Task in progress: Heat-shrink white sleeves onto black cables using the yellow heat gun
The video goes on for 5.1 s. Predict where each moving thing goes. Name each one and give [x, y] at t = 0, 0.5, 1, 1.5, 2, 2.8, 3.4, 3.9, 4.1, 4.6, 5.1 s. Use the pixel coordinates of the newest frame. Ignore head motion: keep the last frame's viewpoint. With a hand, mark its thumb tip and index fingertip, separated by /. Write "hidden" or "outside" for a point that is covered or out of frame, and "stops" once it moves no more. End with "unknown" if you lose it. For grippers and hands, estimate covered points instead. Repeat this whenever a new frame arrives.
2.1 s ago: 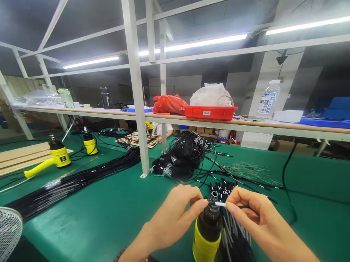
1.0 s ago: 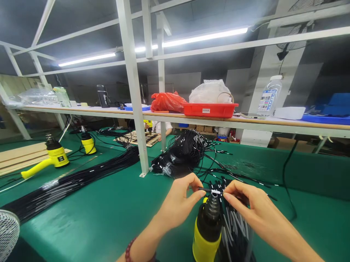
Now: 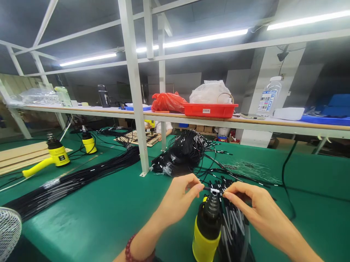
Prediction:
black cable with white sleeve: hidden hidden hidden hidden hidden hidden outside [174, 244] [208, 231] [212, 212] [216, 197]
left hand: [203, 183]/[201, 195] [202, 179]/[198, 197] [201, 180]/[192, 205] [203, 184]/[199, 205] [206, 188]/[204, 191] [173, 252]/[174, 242] outside [163, 225]/[157, 233] [203, 230]/[192, 246] [202, 212]/[199, 218] [203, 191]/[194, 208]
right hand: [223, 191]/[224, 203] [225, 191]/[230, 210] [224, 192]/[235, 213] [223, 194]/[227, 209] [223, 191]/[229, 204] [252, 206]/[252, 208] [253, 201]/[249, 196] unknown

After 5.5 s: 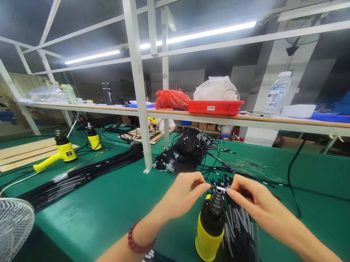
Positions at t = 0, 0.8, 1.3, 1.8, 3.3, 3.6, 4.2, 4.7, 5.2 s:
left hand: [210, 184]/[205, 195] [210, 184]/[206, 199] [212, 185]/[207, 193] [211, 184]/[214, 187] [209, 184]/[210, 187] [210, 180]/[207, 191] [210, 182]/[206, 194] [211, 181]/[208, 187] [212, 184]/[208, 190]
right hand: [227, 187]/[238, 201] [227, 188]/[234, 200] [228, 187]/[234, 202] [228, 188]/[233, 201] [227, 187]/[232, 201] [228, 190]/[232, 202] [228, 191]/[237, 207] [228, 190]/[232, 203] [228, 188]/[230, 197]

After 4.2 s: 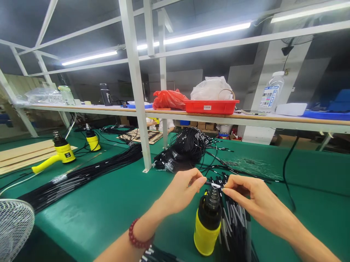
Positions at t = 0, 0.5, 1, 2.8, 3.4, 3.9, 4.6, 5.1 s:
black cable with white sleeve: hidden hidden hidden [169, 248] [219, 229] [223, 213] [219, 195] [217, 186]
left hand: [206, 178]/[202, 189] [206, 177]/[203, 183] [207, 180]/[204, 185] [150, 234]/[152, 236] [217, 232]/[209, 238] [207, 217]/[199, 220] [208, 192]/[195, 203] [205, 178]/[201, 195]
right hand: [222, 186]/[231, 200] [222, 185]/[226, 197] [223, 183]/[224, 192] [257, 201]/[253, 197] unknown

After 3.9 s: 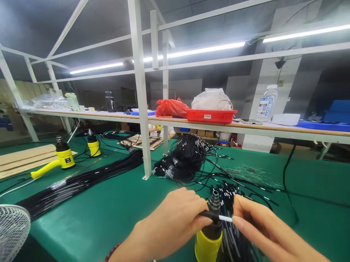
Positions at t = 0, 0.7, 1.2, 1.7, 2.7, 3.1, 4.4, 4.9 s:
black cable with white sleeve: [225, 218] [221, 200] [218, 192] [218, 190] [217, 190] [218, 190] [216, 188] [259, 197]
left hand: [210, 222]/[201, 225] [210, 198]/[198, 208] [207, 184]/[203, 201] [208, 187]/[206, 194] [207, 184]/[204, 198] [207, 185]/[206, 193] [205, 184]/[206, 188] outside
right hand: [233, 219]/[236, 228] [230, 196]/[238, 213] [223, 189]/[235, 202] [222, 188]/[233, 200] [223, 189]/[229, 204] [223, 190]/[226, 201] [222, 190]/[228, 202] [248, 183]/[253, 196]

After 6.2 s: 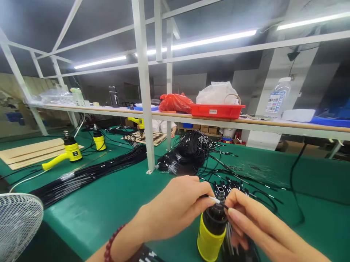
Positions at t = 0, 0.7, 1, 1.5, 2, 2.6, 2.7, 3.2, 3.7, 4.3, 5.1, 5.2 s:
black cable with white sleeve: [216, 200] [225, 198] [223, 189] [222, 187] [222, 186] [223, 186] [223, 188] stops
left hand: [214, 199]/[212, 208] [216, 195]/[206, 208] [212, 184]/[205, 199] [213, 182]/[206, 193] [214, 183]/[209, 189] [211, 177]/[207, 194] [212, 178]/[207, 195] [213, 184]/[210, 189] [212, 184]/[214, 185] [209, 186]/[213, 187] [211, 176]/[204, 195] [211, 178]/[205, 194]

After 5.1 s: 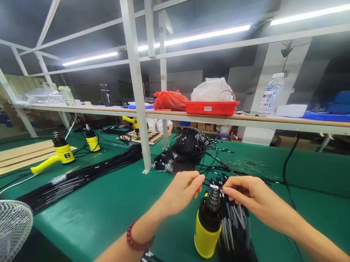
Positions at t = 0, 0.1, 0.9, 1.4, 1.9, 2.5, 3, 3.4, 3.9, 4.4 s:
left hand: [204, 175]/[198, 195] [205, 177]/[199, 194] [206, 180]/[201, 198] [205, 184]/[205, 186] [205, 179]/[202, 191] [207, 180]/[204, 194] [205, 179]/[201, 193] [207, 183]/[204, 188] [173, 215]/[175, 209] [150, 261]/[153, 258]
right hand: [222, 187]/[230, 203] [222, 187]/[229, 202] [223, 186]/[232, 201] [222, 187]/[226, 197] [223, 186]/[231, 200] [223, 185]/[232, 199] [222, 183]/[232, 203] [222, 186]/[232, 201] [250, 196]/[248, 189] [247, 195]/[242, 190]

